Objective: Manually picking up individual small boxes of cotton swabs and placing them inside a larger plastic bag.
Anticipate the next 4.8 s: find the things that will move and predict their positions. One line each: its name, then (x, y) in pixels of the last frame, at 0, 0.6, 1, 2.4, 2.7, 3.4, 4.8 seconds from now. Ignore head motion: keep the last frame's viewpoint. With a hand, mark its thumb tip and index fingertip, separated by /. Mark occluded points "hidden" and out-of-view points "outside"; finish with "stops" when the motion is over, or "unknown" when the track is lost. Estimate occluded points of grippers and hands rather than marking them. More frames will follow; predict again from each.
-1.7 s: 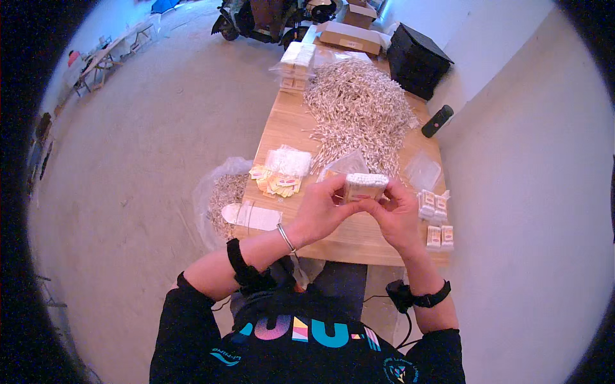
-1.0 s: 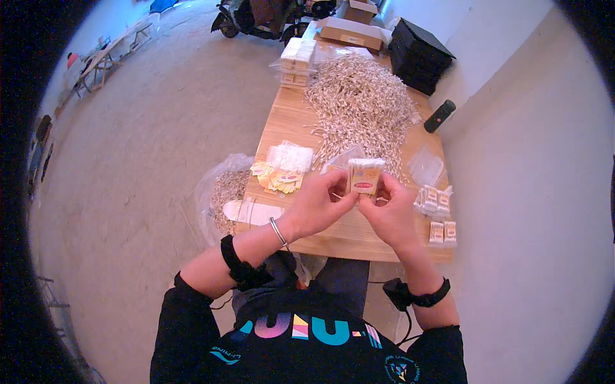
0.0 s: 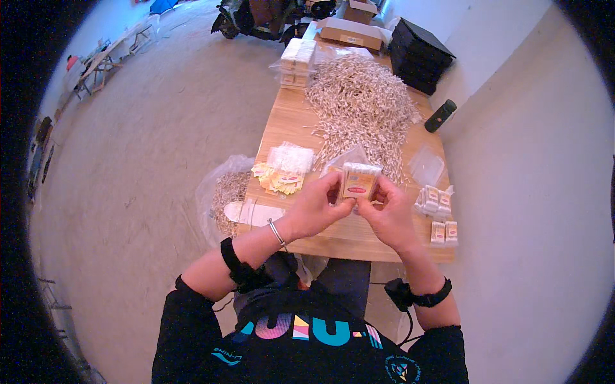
large clear plastic bag: (346, 159) (346, 159) (346, 159) (346, 159) (346, 159) (336, 186) (337, 179)
small pack of cotton swabs: (359, 181) (352, 185) (348, 180) (352, 186) (347, 179) (334, 178) hidden
left hand: (355, 203)/(353, 188) (349, 205)/(351, 192) (349, 201)/(353, 188) (348, 197)/(346, 170) (345, 190)/(340, 171) (323, 186)/(321, 171) (321, 194)/(325, 188)
right hand: (357, 197)/(358, 184) (359, 202)/(361, 188) (361, 198)/(360, 182) (356, 199)/(359, 189) (360, 191)/(362, 179) (345, 193)/(347, 185) (355, 178)/(356, 163)

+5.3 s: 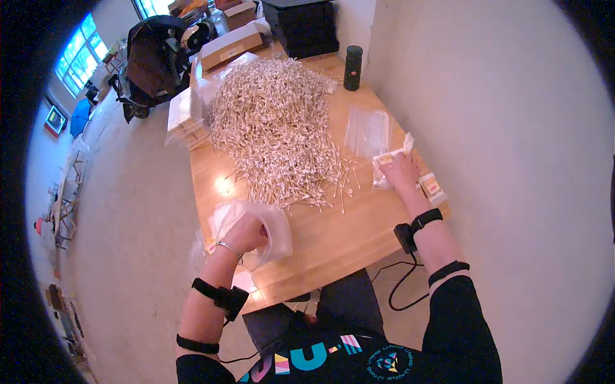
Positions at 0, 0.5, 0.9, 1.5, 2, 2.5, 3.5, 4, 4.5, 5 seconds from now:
large clear plastic bag: (266, 232) (265, 234) (265, 228) (249, 256) (245, 253) (247, 251) (244, 255) (248, 251) (250, 258) (270, 240)
small pack of cotton swabs: (386, 161) (400, 158) (390, 150) (242, 242) (248, 236) (260, 238) (259, 249) (263, 245) (253, 242) hidden
left hand: (269, 236)/(269, 228) (272, 239)/(272, 230) (272, 241)/(271, 230) (233, 229)/(224, 220) (239, 235)/(229, 223) (252, 249)/(236, 228) (246, 252)/(228, 231) (248, 250)/(232, 230) (234, 248)/(229, 234) (277, 240)/(277, 236)
right hand: (382, 165)/(399, 157) (395, 159)/(406, 159) (384, 150)/(394, 147) (259, 239)/(258, 222) (268, 232)/(260, 217) (271, 234)/(272, 222) (274, 263)/(271, 238) (277, 255)/(270, 234) (277, 243)/(267, 222) (286, 224)/(281, 200)

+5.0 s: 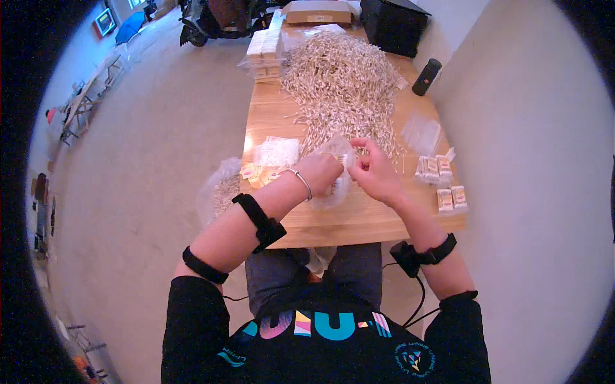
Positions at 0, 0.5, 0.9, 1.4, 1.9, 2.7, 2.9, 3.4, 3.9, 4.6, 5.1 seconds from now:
left hand: (328, 183)/(328, 180) (334, 180)/(332, 173) (312, 177)/(304, 164) (311, 166)/(307, 152) (316, 180)/(314, 162) (322, 177)/(327, 173) (317, 169)/(331, 159) (312, 143)/(310, 134) (322, 195)/(319, 183) (334, 165)/(335, 154) (329, 188)/(331, 181)
right hand: (350, 168)/(352, 147) (356, 161)/(355, 145) (327, 178)/(331, 169) (330, 181)/(333, 171) (335, 175)/(330, 167) (342, 152)/(345, 155) (329, 143)/(332, 146) (346, 159)/(342, 157) (345, 163)/(332, 164) (345, 199)/(348, 177) (337, 204)/(340, 200)

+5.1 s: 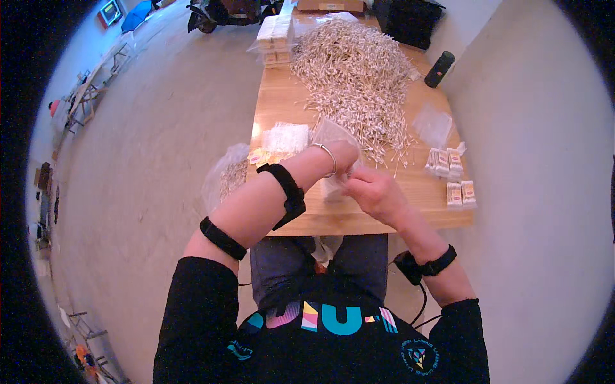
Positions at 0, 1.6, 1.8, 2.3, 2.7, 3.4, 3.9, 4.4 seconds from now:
large clear plastic bag: (336, 165) (338, 169) (348, 162) (328, 172) (324, 170) (331, 169) (333, 168) (346, 163)
small pack of cotton swabs: (455, 158) (479, 128) (421, 104) (340, 157) (339, 156) (347, 155) (343, 155) hidden
left hand: (340, 176)/(342, 170) (336, 180)/(339, 170) (346, 154)/(340, 144) (315, 145)/(312, 145) (316, 150)/(313, 149) (321, 153)/(317, 151) (316, 145)/(313, 144) (344, 172)/(345, 156)
right hand: (348, 193)/(351, 189) (476, 131)/(480, 132) (424, 111)/(429, 99) (345, 161)/(341, 149) (343, 161)/(340, 144) (350, 177)/(346, 168) (351, 173)/(340, 165) (372, 153)/(373, 135)

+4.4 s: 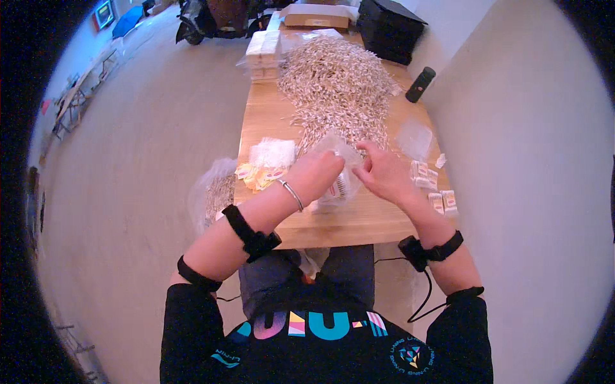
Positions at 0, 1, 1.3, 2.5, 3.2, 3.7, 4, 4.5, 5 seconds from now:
large clear plastic bag: (336, 176) (317, 187) (319, 187) (330, 181) (328, 177) (329, 175) (340, 178) (335, 179) (331, 181)
small pack of cotton swabs: (420, 171) (420, 171) (418, 169) (324, 163) (328, 164) (329, 165) hidden hidden hidden
left hand: (333, 185)/(333, 170) (309, 188)/(311, 176) (310, 187)/(313, 174) (309, 163)/(304, 155) (314, 167)/(312, 154) (316, 167)/(313, 152) (335, 166)/(340, 152) (327, 191)/(336, 156) (336, 171)/(343, 150)
right hand: (359, 166)/(361, 149) (417, 170)/(428, 172) (411, 173)/(422, 175) (334, 169)/(328, 157) (333, 176)/(333, 159) (339, 189)/(338, 181) (355, 157)/(354, 143) (356, 161)/(350, 147) (353, 165)/(351, 151)

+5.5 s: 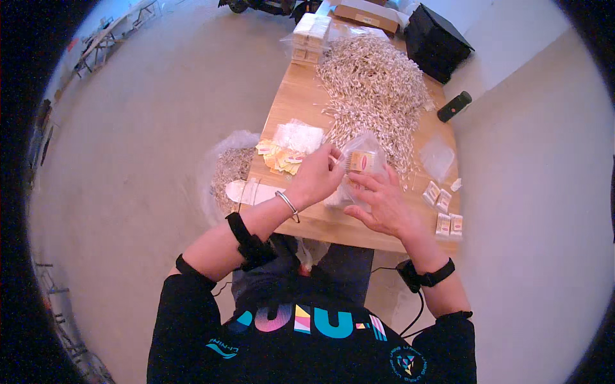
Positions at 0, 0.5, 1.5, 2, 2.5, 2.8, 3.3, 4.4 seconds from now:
large clear plastic bag: (357, 172) (360, 170) (353, 168) (361, 171) (362, 173) (355, 173) (378, 181) (377, 183)
left hand: (342, 167)/(336, 158) (344, 165)/(344, 155) (349, 178)/(338, 152) (362, 184)/(337, 157) (364, 185)/(343, 156) (371, 189)/(355, 157) (352, 200)/(349, 174) (336, 204)/(351, 177)
right hand: (349, 208)/(352, 187) (362, 179)/(358, 170) (354, 183)/(350, 167) (389, 165)/(381, 154) (388, 174)/(392, 156) (370, 185)/(368, 169) (407, 189)/(404, 175) (404, 189)/(405, 174)

